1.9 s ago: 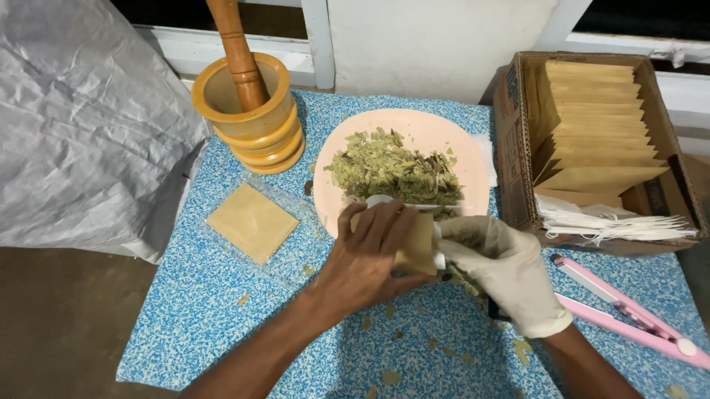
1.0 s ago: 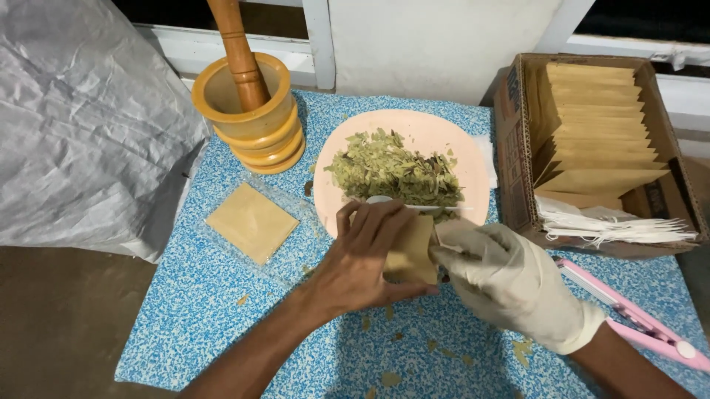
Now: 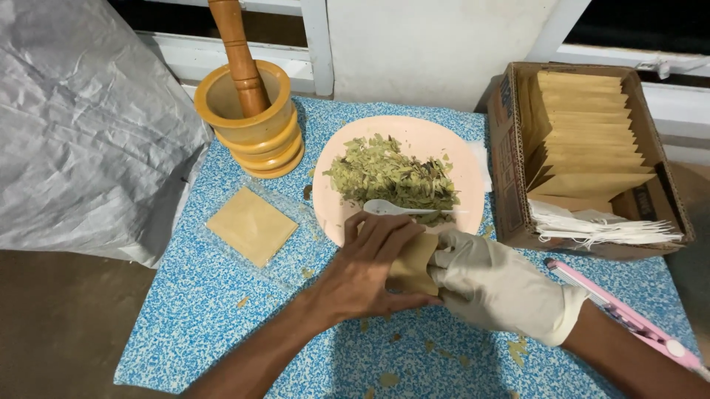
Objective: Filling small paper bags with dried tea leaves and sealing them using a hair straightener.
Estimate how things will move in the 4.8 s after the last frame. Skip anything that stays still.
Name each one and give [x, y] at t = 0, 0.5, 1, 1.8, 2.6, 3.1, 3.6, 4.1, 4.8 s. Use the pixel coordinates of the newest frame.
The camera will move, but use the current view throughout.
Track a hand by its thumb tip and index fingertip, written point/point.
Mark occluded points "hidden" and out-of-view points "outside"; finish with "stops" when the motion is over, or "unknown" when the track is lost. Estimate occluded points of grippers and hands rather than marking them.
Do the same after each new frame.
brown paper bag: [413, 265] [413, 262] [408, 255] [410, 242] [418, 251] [421, 269] [420, 271] [420, 273] [421, 277]
left hand: [434, 308]/[418, 228] [437, 306]/[417, 226] [432, 302]/[409, 218] [436, 291]/[407, 207] [413, 245]/[408, 238] [420, 252]/[419, 252] [412, 240]/[409, 257] [416, 244]/[409, 250] [414, 237]/[415, 247]
right hand: [447, 294]/[426, 252] [442, 280]/[412, 284] [450, 285]/[435, 266] [400, 262]/[407, 241] [431, 243]/[434, 239] [423, 247]/[426, 236] [419, 248]/[423, 231] [423, 255]/[420, 239] [424, 253]/[418, 247]

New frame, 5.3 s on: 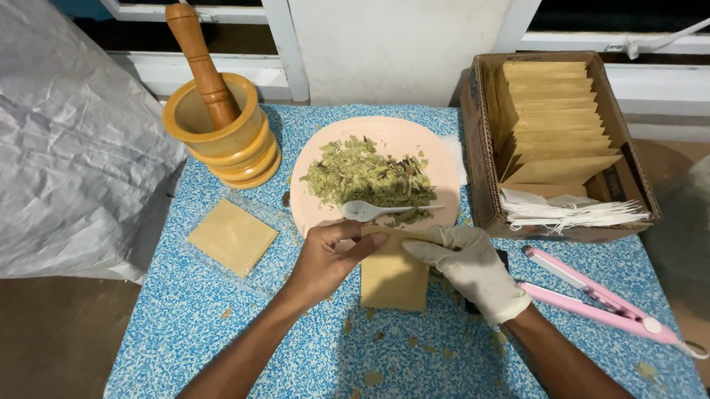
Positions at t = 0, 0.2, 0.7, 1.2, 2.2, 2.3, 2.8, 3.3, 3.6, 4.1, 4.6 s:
brown paper bag: [395, 269] [393, 268] [396, 273] [395, 260] [393, 257] [391, 257] [383, 248] [385, 252] [385, 252] [386, 251] [390, 258]
pink hair straightener: [591, 297] [591, 297] [591, 297] [591, 297] [591, 297] [591, 297] [591, 297] [573, 295] [576, 293] [582, 299] [539, 268]
left hand: [384, 234]/[385, 246] [383, 232]/[380, 254] [384, 238]/[383, 250] [382, 233]/[380, 249] [381, 238]/[383, 243] [380, 237]/[379, 242] [365, 229]/[363, 244] [367, 231]/[353, 251] [369, 231]/[350, 253] [369, 231]/[375, 238] [374, 235]/[381, 239]
right hand: [405, 243]/[396, 238] [403, 248]/[395, 234] [410, 253]/[401, 242] [405, 245]/[401, 227] [416, 249]/[411, 258] [423, 249]/[411, 242] [511, 275]/[508, 247] [549, 313]/[560, 253] [561, 276]/[571, 259] [565, 324]/[570, 264] [513, 288]/[509, 242]

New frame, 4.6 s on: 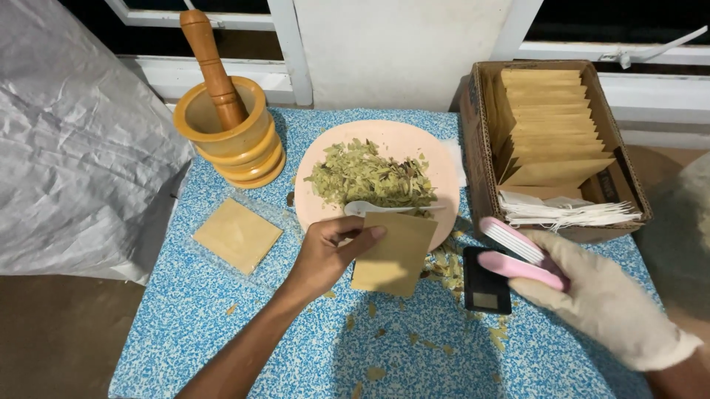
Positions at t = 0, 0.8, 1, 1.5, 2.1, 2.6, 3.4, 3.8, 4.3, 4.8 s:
brown paper bag: [394, 254] [395, 268] [396, 272] [399, 278] [399, 279] [400, 279] [401, 278] stops
pink hair straightener: [537, 263] [443, 234] [437, 237] [435, 240] [435, 242] [436, 244] [436, 244] [437, 244] [442, 242] [443, 240]
left hand: [379, 232]/[385, 236] [391, 244]/[399, 231] [394, 249]/[400, 248] [398, 257]/[404, 244] stops
right hand: [513, 282]/[508, 239] [423, 262]/[419, 235] [414, 256]/[405, 233] [429, 263]/[403, 237] [418, 266]/[414, 241] [419, 272]/[432, 257] [421, 267]/[429, 257] [420, 268]/[434, 260] [424, 266]/[415, 233] [426, 264]/[417, 241]

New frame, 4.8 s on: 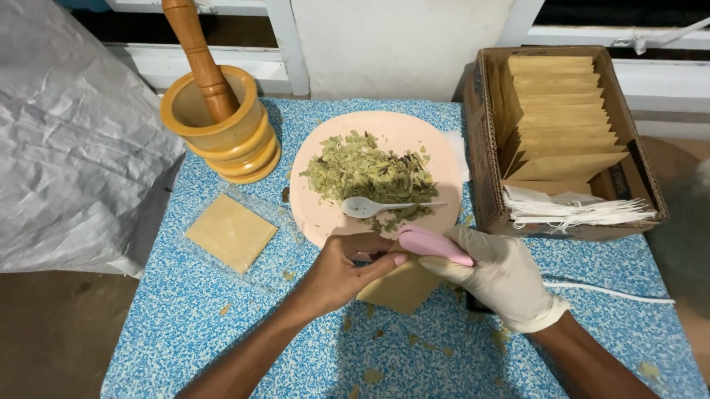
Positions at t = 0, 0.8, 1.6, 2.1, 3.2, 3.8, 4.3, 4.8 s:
right hand: [428, 267]/[418, 242] [425, 263]/[416, 234] [426, 266]/[419, 239] [428, 268]/[422, 245] [437, 256]/[415, 248] [428, 262]/[435, 258] [426, 260]/[463, 271] [430, 259]/[445, 265]

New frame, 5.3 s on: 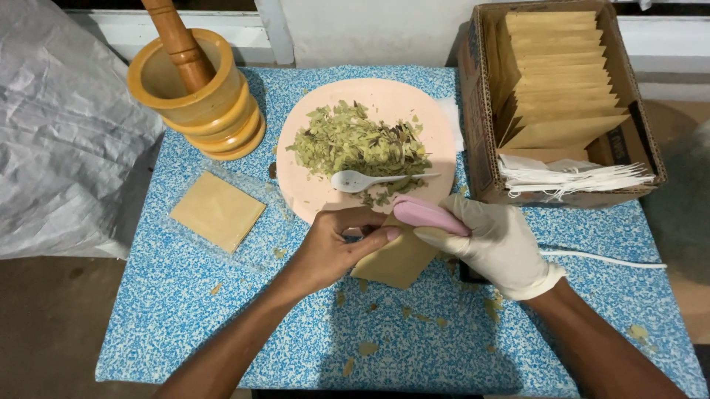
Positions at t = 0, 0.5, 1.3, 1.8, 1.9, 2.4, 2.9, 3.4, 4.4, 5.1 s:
stack of brown paper bags in clear plastic wrap: [217, 211] [217, 211] [217, 211] [217, 211] [217, 211] [217, 211] [217, 211] [217, 211] [204, 205] [207, 197]
left hand: [395, 236]/[404, 222] [395, 237]/[401, 224] [392, 234]/[400, 218] [393, 233]/[402, 219] [392, 234]/[400, 220] [393, 234]/[401, 225] [393, 234]/[402, 224] [393, 234]/[403, 223] [267, 226]/[279, 195] [246, 202]/[272, 165]
right hand: [423, 232]/[464, 237] [422, 234]/[445, 240] [423, 233]/[446, 239] [422, 236]/[459, 237] [423, 233]/[447, 238] [421, 234]/[436, 237] [419, 239]/[436, 235] [420, 237]/[439, 239] [434, 229]/[474, 233] [430, 228]/[474, 236]

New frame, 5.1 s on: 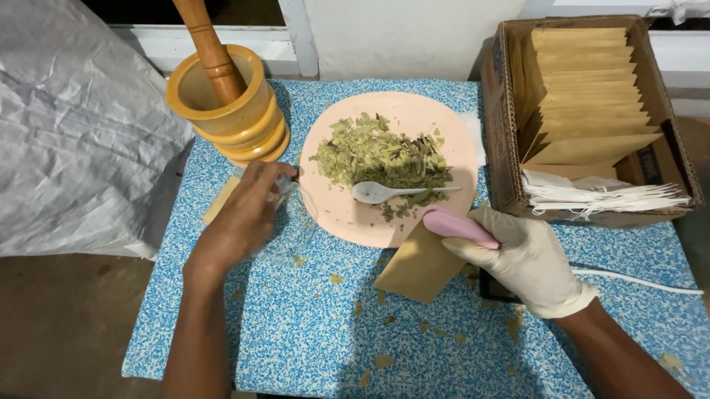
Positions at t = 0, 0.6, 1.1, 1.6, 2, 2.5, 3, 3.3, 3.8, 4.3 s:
stack of brown paper bags in clear plastic wrap: [235, 204] [241, 203] [248, 215] stops
left hand: [270, 210]/[296, 175] [279, 201]/[297, 173] [332, 193]/[339, 190] [407, 244]/[409, 237] stops
right hand: [452, 242]/[496, 252] [454, 242]/[506, 248] [448, 247]/[486, 251] [443, 241]/[461, 244] [438, 235]/[459, 241] [440, 237]/[459, 240] [436, 238]/[455, 241] [427, 239]/[447, 242] [429, 236]/[450, 241] [434, 244]/[451, 238]

